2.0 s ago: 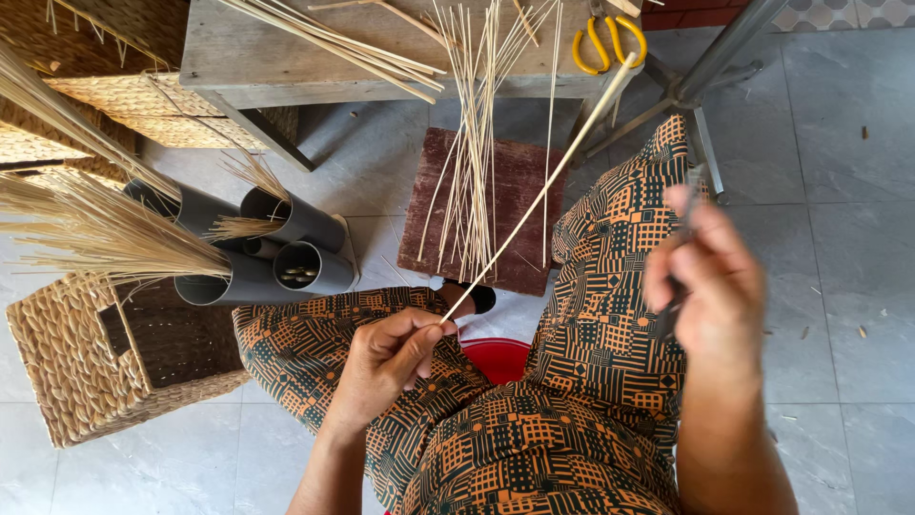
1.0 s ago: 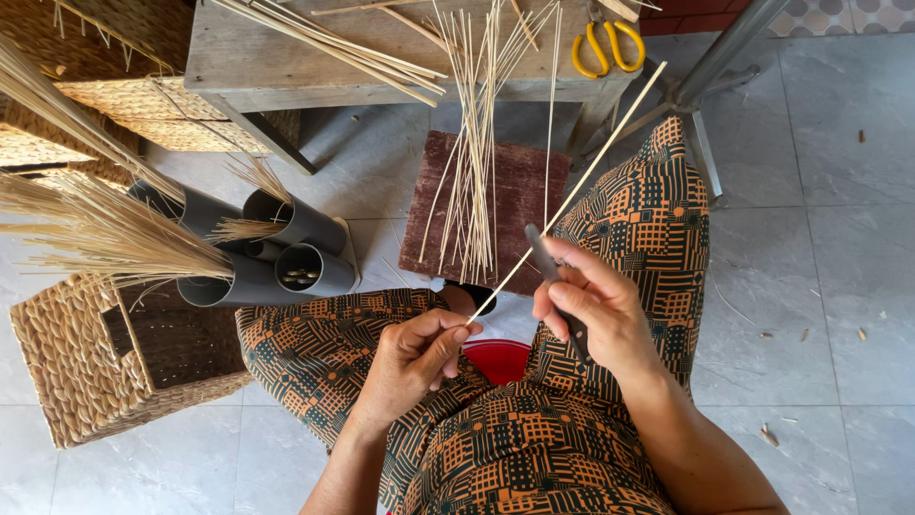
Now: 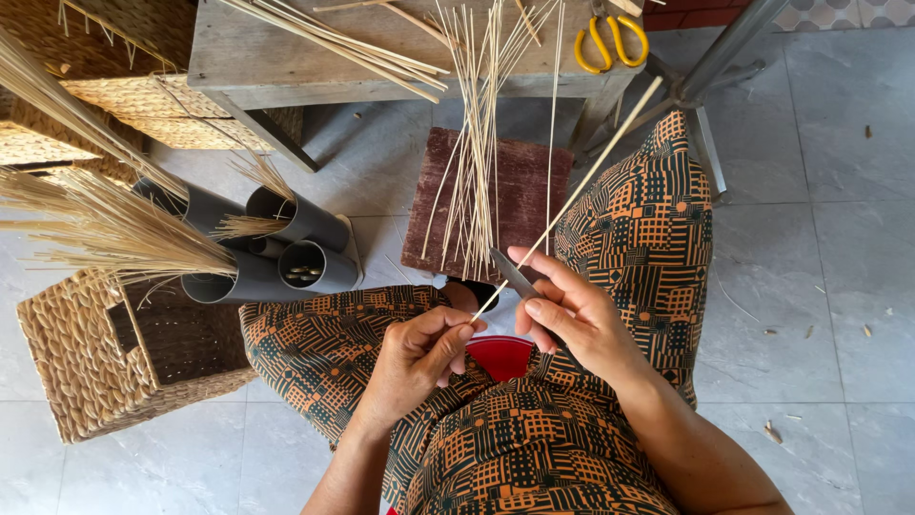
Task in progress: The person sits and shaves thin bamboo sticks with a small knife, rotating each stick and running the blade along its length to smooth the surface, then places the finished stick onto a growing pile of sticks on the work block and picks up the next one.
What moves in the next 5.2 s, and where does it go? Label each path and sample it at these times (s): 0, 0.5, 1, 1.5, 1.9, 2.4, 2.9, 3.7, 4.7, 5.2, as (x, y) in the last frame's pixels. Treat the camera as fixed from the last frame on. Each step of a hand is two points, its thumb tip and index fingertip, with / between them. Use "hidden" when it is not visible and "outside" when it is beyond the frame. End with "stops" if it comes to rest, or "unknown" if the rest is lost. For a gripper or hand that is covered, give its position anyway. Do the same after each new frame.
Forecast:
small knife with dark handle: (530, 296) (531, 298) (535, 297) (649, 237) (543, 305) (552, 298) (559, 291) (542, 310) (580, 286) (697, 243)
thin bamboo stick: (562, 205) (544, 234) (535, 252) (569, 248) (568, 226) (571, 224) (563, 232) (579, 239) (587, 232) (586, 261)
left hand: (468, 327)/(482, 328) (475, 321)/(480, 308) (473, 310)/(469, 294) (470, 322)/(474, 318) (470, 319)/(476, 317) (473, 323)/(478, 319) (472, 323)/(471, 308) (472, 322)/(468, 308) (474, 330)/(480, 330) (467, 333)/(475, 332)
right hand: (533, 304)/(517, 255) (532, 301)/(515, 264) (531, 295)/(514, 263) (652, 222)/(640, 186) (550, 314)/(529, 262) (550, 310)/(566, 234) (557, 302)/(554, 234) (545, 323)/(520, 286) (576, 281)/(563, 242) (703, 233)/(701, 192)

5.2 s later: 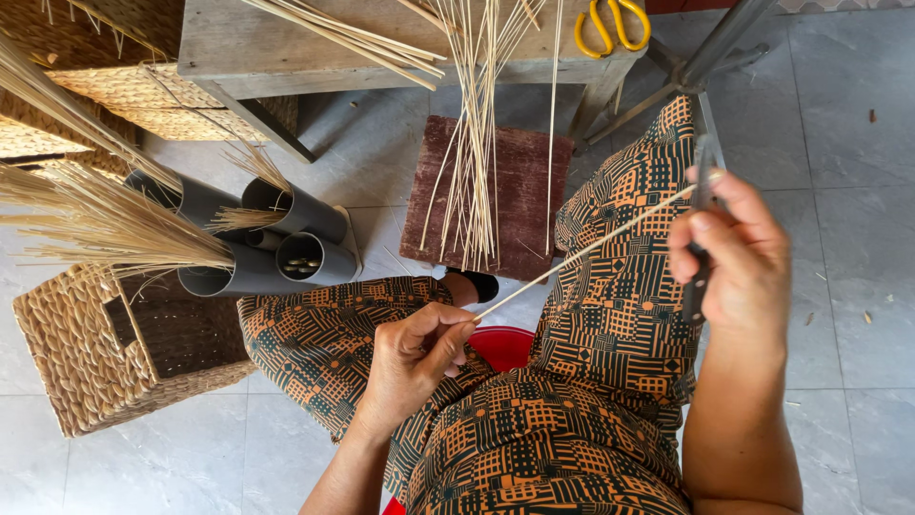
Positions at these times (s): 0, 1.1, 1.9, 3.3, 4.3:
small knife with dark handle: (698, 232) (639, 253) (532, 295) (570, 298) (504, 308)
thin bamboo stick: (586, 250) (579, 240) (581, 224) (632, 306) (523, 208)
left hand: (466, 325)/(474, 323) (465, 322)/(471, 323) (468, 318)/(472, 316) (471, 313)/(478, 301) (459, 315)/(465, 295)
right hand: (704, 221)/(703, 180) (636, 240)/(628, 204) (532, 301)/(510, 265) (563, 303)/(551, 260) (504, 316)/(479, 267)

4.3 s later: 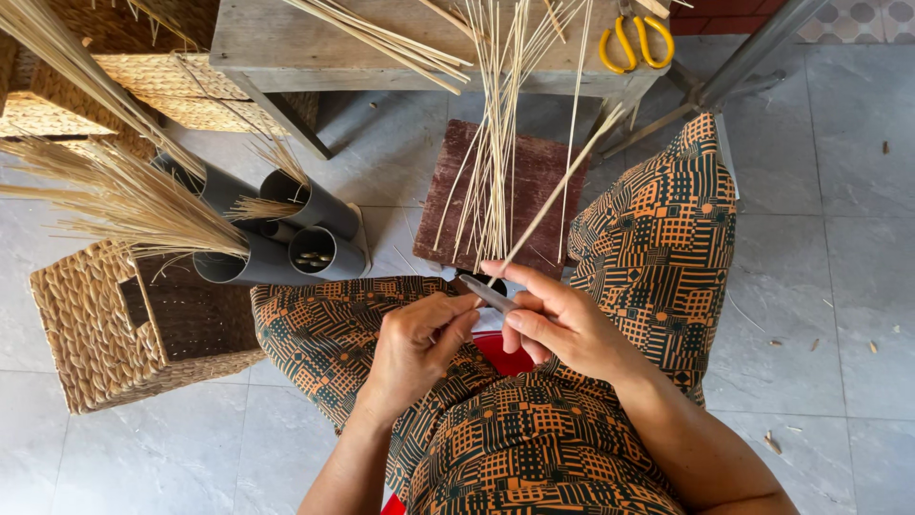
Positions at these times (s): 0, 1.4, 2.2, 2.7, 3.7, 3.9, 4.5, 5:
small knife with dark handle: (515, 312) (665, 254) (566, 287) (687, 246) (529, 295) (559, 290) (665, 254) (519, 315)
thin bamboo stick: (540, 215) (551, 276) (564, 252) (556, 256) (553, 232) (555, 246) (551, 268) (568, 226)
left hand: (471, 316)/(478, 296) (471, 337)/(475, 319) (475, 330)/(481, 312) (468, 328)/(475, 313) (481, 315)/(486, 306) (471, 324)/(481, 325) (453, 329)/(464, 332) (474, 322)/(483, 325)
right hand: (515, 320)/(492, 270) (661, 234)/(646, 205) (559, 288)/(545, 255) (687, 228)/(678, 195) (525, 299)/(506, 277) (551, 283)/(534, 256) (662, 233)/(653, 199) (514, 321)/(491, 291)

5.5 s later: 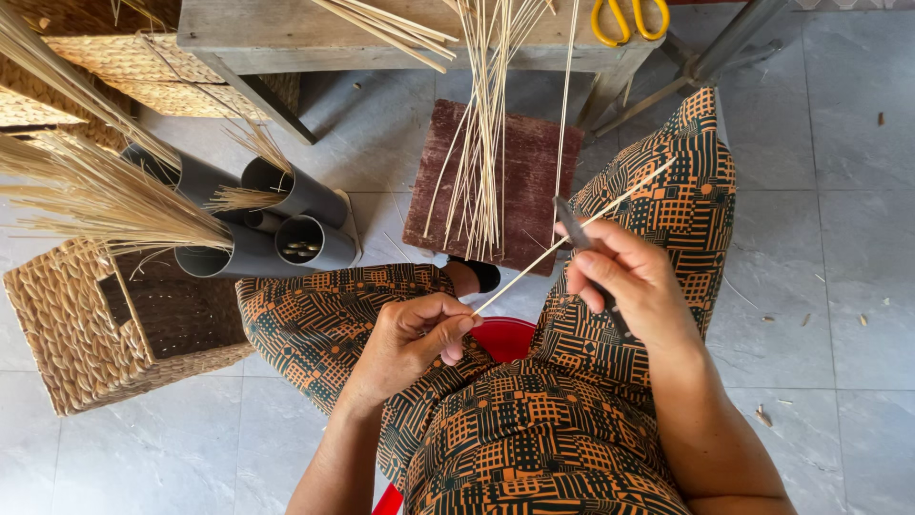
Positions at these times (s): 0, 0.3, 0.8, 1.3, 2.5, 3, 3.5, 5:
small knife with dark handle: (592, 267) (657, 245) (511, 304) (593, 267) (574, 274) (533, 292) (494, 295) (535, 173)
thin bamboo stick: (569, 236) (565, 253) (565, 204) (571, 232) (566, 225) (442, 248) (454, 195) (578, 109)
left hand: (466, 320)/(473, 326) (457, 320)/(464, 326) (470, 307)/(480, 308) (467, 313)/(476, 316) (471, 315)/(481, 320) (443, 269)/(449, 265) (458, 229)/(463, 223) (426, 256)/(432, 250)
right hand: (583, 256)/(562, 230) (653, 224)/(643, 189) (507, 313)/(484, 277) (585, 253)/(563, 229) (564, 260)/(541, 235) (510, 287)/(492, 270) (471, 272)/(465, 280) (512, 142)/(511, 150)

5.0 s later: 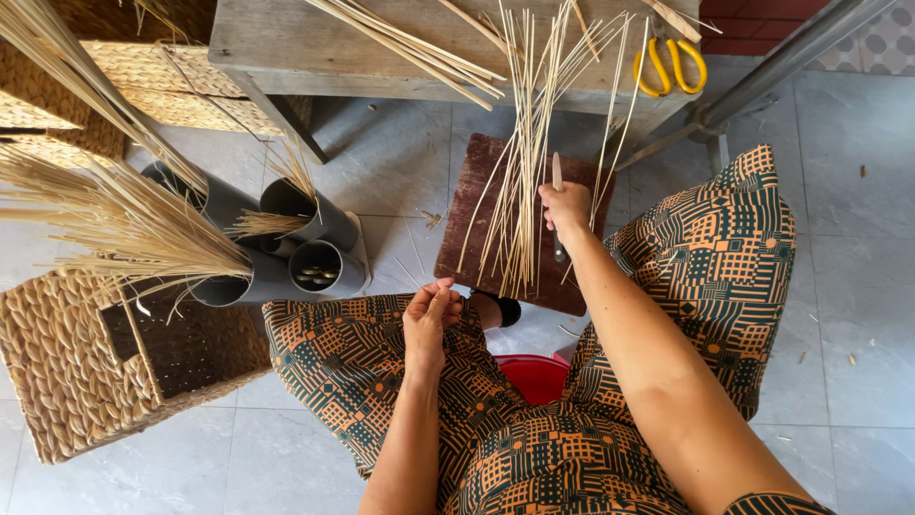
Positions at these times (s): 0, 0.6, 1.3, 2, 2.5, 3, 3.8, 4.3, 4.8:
small knife with dark handle: (558, 207) (565, 199) (540, 284) (564, 318) (659, 287) (763, 262) (580, 313) (644, 276) (653, 267)
thin bamboo stick: hidden (558, 152) (530, 167) (576, 247) (560, 295) (569, 234) (580, 217) (609, 235) (589, 283)
left hand: (445, 286)/(451, 280) (442, 280)/(450, 275) (492, 294)/(496, 292) (499, 322)/(501, 316) (476, 354)/(479, 346) (467, 344)/(475, 339) (483, 335)/(492, 331) (496, 351)/(506, 358) (501, 367)/(510, 377)
right hand: (536, 177)/(534, 184) (547, 165)/(548, 176) (538, 255)/(506, 255) (554, 300)/(525, 280) (662, 264)/(631, 233) (783, 241)/(773, 187) (572, 303)/(557, 253) (639, 260)/(609, 212) (640, 256)/(620, 255)

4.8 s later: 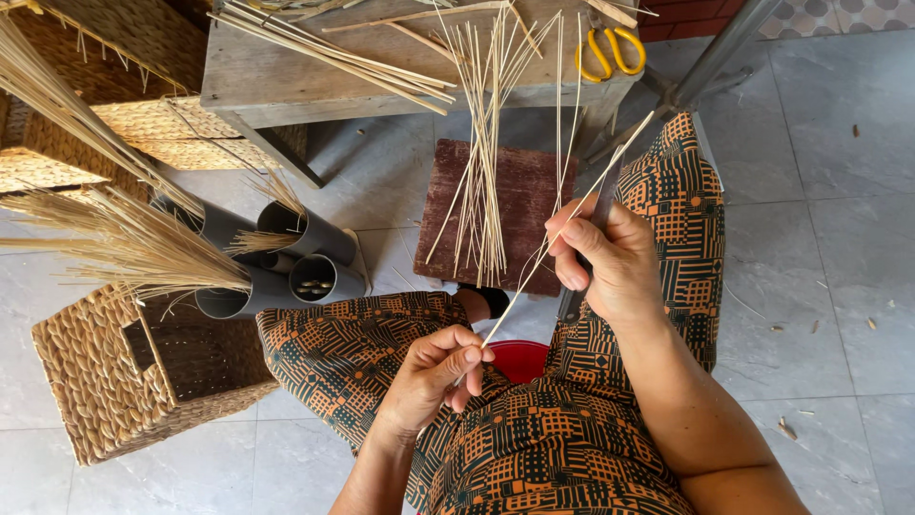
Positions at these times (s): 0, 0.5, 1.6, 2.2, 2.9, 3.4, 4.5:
small knife with dark handle: (592, 233) (546, 285) (519, 286) (744, 209) (539, 311) (570, 306) (553, 310)
thin bamboo stick: (542, 257) (470, 273) (624, 241) (526, 162) (578, 211) (584, 230) (591, 226)
left hand: (474, 348)/(485, 357) (457, 314)/(472, 322) (517, 326)/(543, 338) (459, 290)/(477, 283) (480, 313)/(490, 310) (480, 325)/(490, 324) (479, 327)/(489, 323)
right hand: (577, 224)/(562, 226) (516, 288)/(513, 293) (498, 285)/(502, 295) (795, 162)/(742, 183) (524, 293)/(494, 275) (554, 280)/(526, 264) (541, 294)/(513, 279)

